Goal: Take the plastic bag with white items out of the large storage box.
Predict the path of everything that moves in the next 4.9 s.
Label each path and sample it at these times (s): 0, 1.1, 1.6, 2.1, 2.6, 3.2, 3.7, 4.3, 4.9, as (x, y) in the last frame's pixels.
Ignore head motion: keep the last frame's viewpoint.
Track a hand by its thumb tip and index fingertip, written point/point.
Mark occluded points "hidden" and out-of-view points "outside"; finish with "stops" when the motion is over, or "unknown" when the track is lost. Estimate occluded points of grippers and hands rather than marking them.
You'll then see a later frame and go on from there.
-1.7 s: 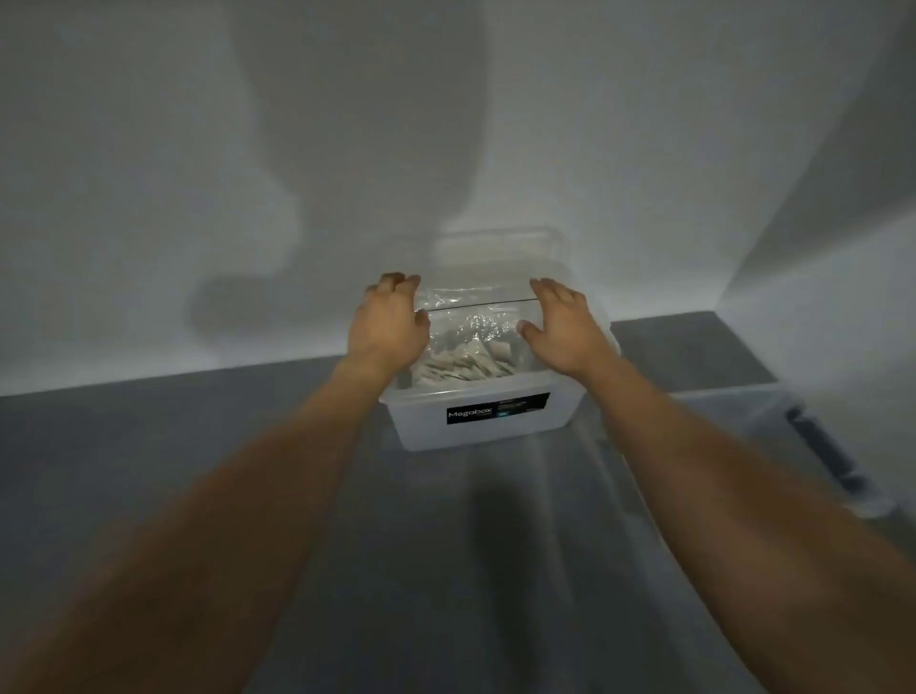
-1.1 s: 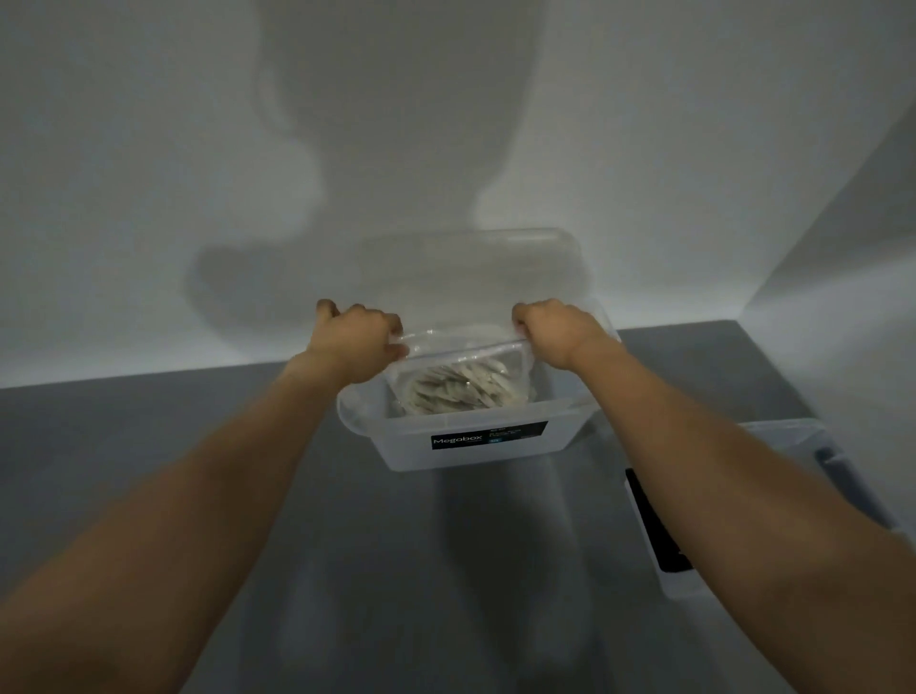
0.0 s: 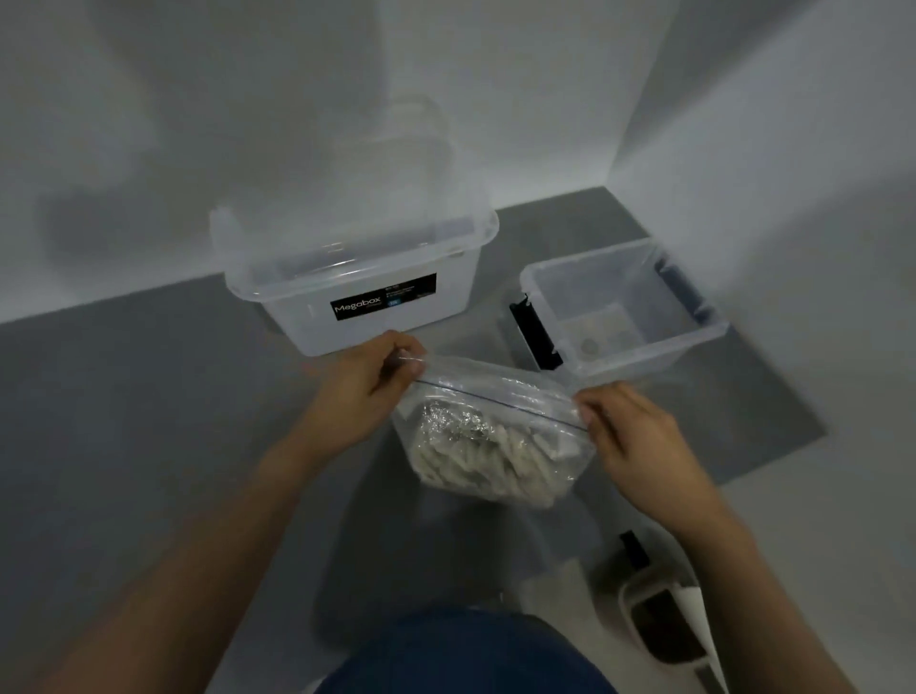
clear zip bag of white sachets: (490, 434) (491, 441) (496, 454) (485, 469) (487, 465) (495, 472) (506, 455) (489, 451) (477, 444)
left hand: (416, 363)/(423, 360) (454, 347)/(454, 343) (473, 343)/(488, 351) (484, 343)/(481, 366) (473, 351)/(461, 373) (465, 377)/(471, 393) (476, 371)/(467, 397) (492, 410)/(489, 428) (471, 399)/(455, 434)
right hand: (586, 416)/(575, 407) (517, 392)/(510, 364) (494, 366)/(488, 365) (492, 352)/(491, 380) (498, 350)/(512, 364) (493, 428)/(503, 432) (560, 388)/(550, 395) (508, 439)/(514, 448) (486, 441)/(510, 431)

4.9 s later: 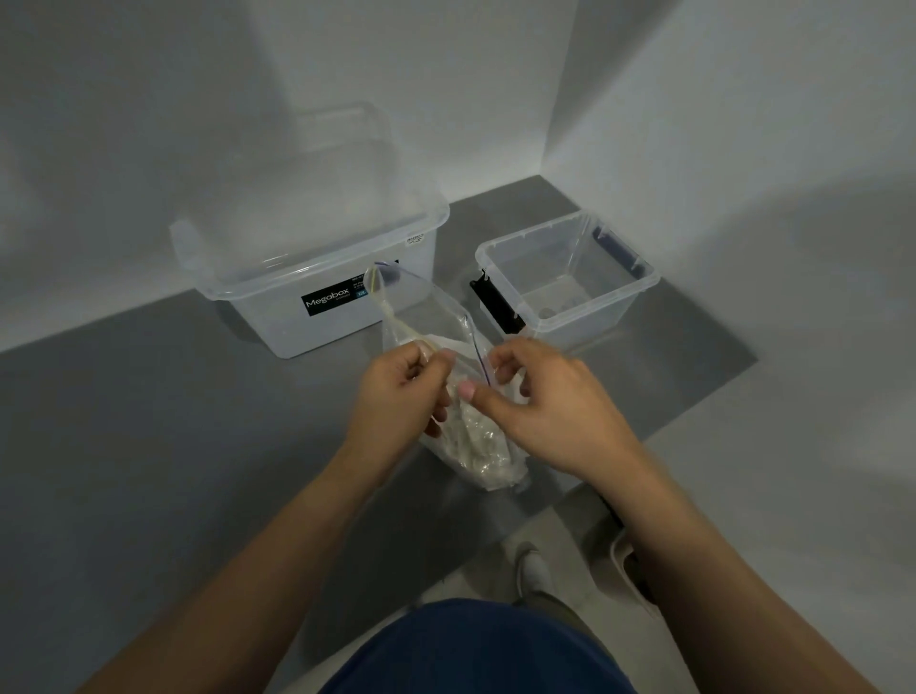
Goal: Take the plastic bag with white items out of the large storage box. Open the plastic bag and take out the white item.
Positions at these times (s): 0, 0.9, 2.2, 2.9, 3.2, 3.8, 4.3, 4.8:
clear zip bag of white sachets: (458, 389) (453, 387) (440, 395) (424, 416) (430, 420) (427, 425) (438, 430) (440, 422)
left hand: (447, 353)/(436, 388) (465, 391)/(468, 410) (379, 348)/(371, 340) (401, 379)/(410, 367) (398, 409)/(408, 397) (404, 475)/(405, 359) (400, 436)/(423, 428) (415, 414)/(434, 391)
right hand: (465, 379)/(485, 372) (513, 388)/(513, 378) (520, 349)/(510, 314) (466, 350)/(471, 385) (469, 355)/(474, 342) (461, 400)/(446, 372) (475, 399)/(491, 401) (479, 415)/(464, 389)

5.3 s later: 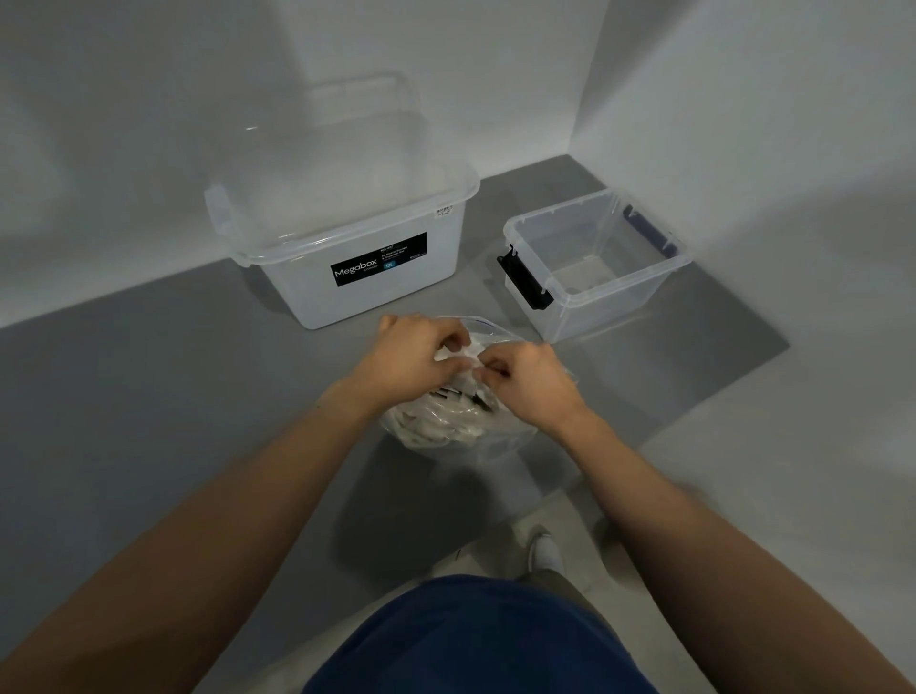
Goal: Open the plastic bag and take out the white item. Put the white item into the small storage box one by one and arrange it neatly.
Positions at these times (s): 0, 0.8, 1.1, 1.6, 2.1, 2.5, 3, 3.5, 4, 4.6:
white sachet: (479, 363) (480, 333) (526, 265) (569, 227) (531, 277) (526, 274) (559, 251) (559, 251) (559, 251) hidden
white sachet: (455, 353) (446, 333) (449, 281) (531, 232) (515, 230) (525, 235) (559, 211) (585, 191) (588, 199) (536, 267)
left hand: (470, 358)/(466, 343) (446, 340)/(447, 347) (443, 274)/(454, 273) (529, 250)/(526, 243) (516, 247)/(513, 241) (528, 249)/(523, 247) (562, 215)/(548, 201) (591, 193)/(589, 179) (583, 225)/(581, 217) (588, 305)/(531, 235)
right hand: (479, 371)/(487, 384) (495, 316)/(489, 311) (560, 245)/(551, 243) (588, 208)/(582, 211) (539, 260)/(532, 265) (530, 257)/(532, 256) (572, 212)/(564, 206) (590, 217)/(589, 213) (598, 199)/(588, 184) (549, 268)/(543, 270)

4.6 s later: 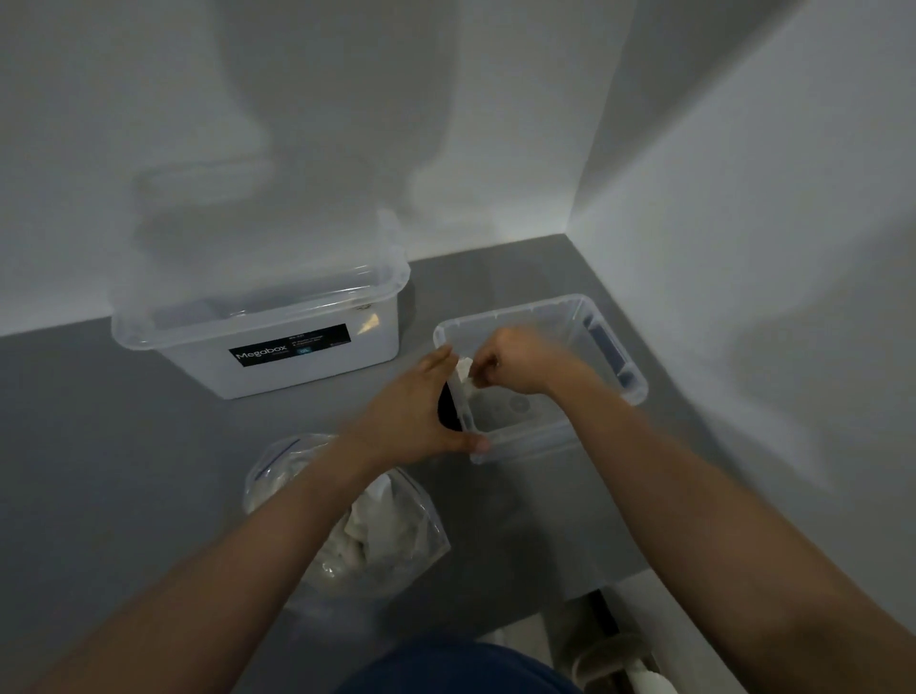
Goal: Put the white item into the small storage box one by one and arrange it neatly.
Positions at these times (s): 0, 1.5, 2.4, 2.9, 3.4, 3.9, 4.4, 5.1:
clear zip bag of white sachets: (358, 519) (365, 491) (392, 500) (389, 511) stops
white sachet: hidden hidden hidden hidden hidden (388, 457) (422, 403) (460, 360)
white sachet: hidden hidden hidden (356, 487) (340, 460) (359, 440) (405, 431) (408, 374)
left hand: (491, 447)/(454, 346) (320, 521)/(330, 434) (343, 514)/(357, 485) (360, 514)/(376, 462) (346, 474)/(355, 466) (361, 455)/(377, 440) (409, 444)/(420, 425) (404, 387)/(416, 370)
right hand: (479, 380)/(476, 379) (437, 501)/(427, 475) (388, 513)/(398, 497) (376, 491)/(376, 487) (356, 494)/(366, 463) (387, 472)/(394, 462) (439, 400)/(429, 398) (475, 385)/(473, 376)

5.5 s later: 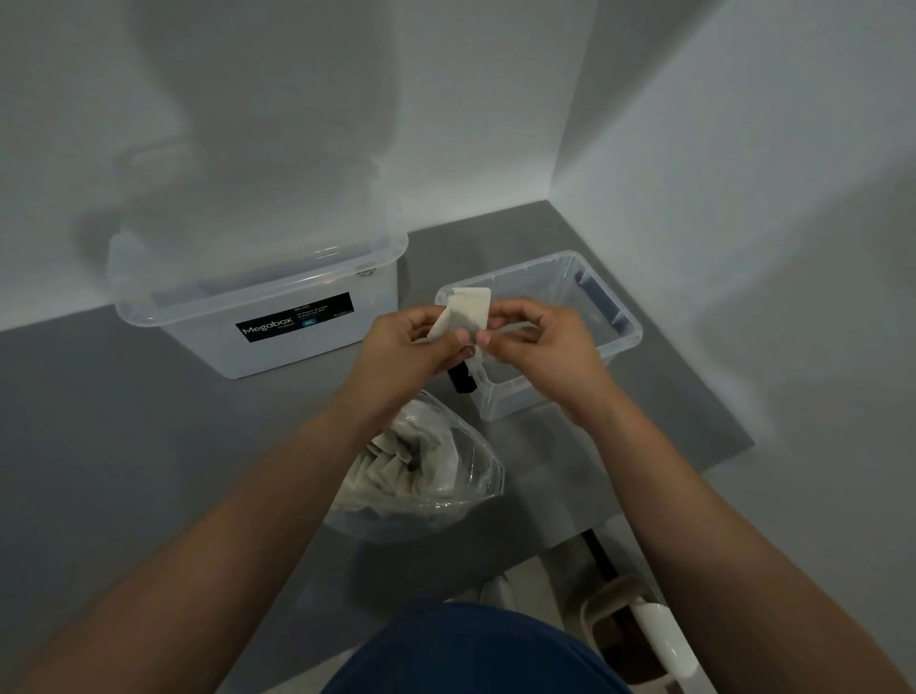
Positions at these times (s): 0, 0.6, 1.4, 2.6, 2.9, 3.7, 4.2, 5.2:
white sachet: (471, 309) (493, 328) (483, 340) hidden hidden hidden hidden hidden
white sachet: (441, 326) (432, 320) (421, 318) (500, 307) (489, 349) hidden hidden hidden
white sachet: hidden hidden hidden (463, 312) (423, 313) (439, 323) (490, 293) (467, 341)
left hand: (466, 335)/(467, 323) (434, 338)/(421, 327) (416, 328)/(411, 325) (473, 317)/(476, 307) (438, 334)/(427, 316) (446, 332)/(428, 294) (494, 331)/(465, 288) (505, 366)/(456, 294)
right hand: (481, 335)/(481, 313) (506, 313)/(499, 316) (506, 329)/(492, 328) (522, 285)/(515, 291) (498, 335)/(495, 343) (464, 279)/(455, 276) (504, 267)/(496, 271) (476, 349)/(480, 340)

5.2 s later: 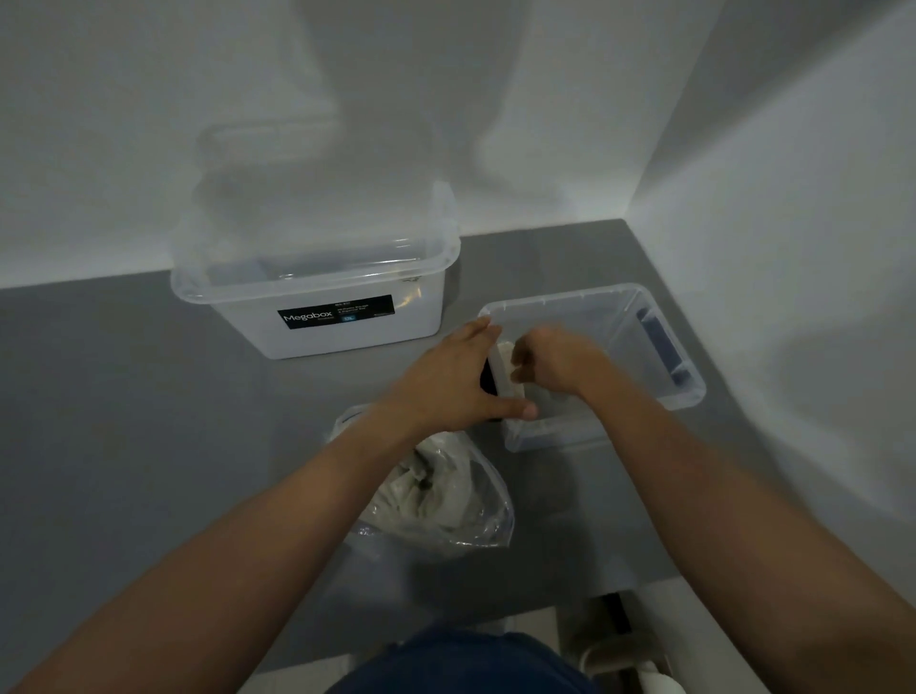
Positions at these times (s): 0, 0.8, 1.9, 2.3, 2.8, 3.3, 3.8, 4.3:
clear zip bag of white sachets: (426, 486) (404, 470) (409, 480) stops
white sachet: hidden hidden (372, 400) (373, 420) (462, 378) (536, 395) (513, 388) hidden
left hand: (537, 407)/(499, 316) (361, 482)/(362, 459) (352, 450)/(370, 409) (362, 428)/(370, 425) (441, 401)/(452, 375) (545, 435)/(500, 334) (543, 432)/(498, 331) (436, 392)/(433, 357)
right hand: (513, 374)/(521, 364) (430, 482)/(429, 479) (374, 430)/(383, 419) (377, 417)/(380, 395) (489, 369)/(484, 365) (545, 381)/(541, 383) (513, 386)/(516, 389) (512, 357)/(512, 349)

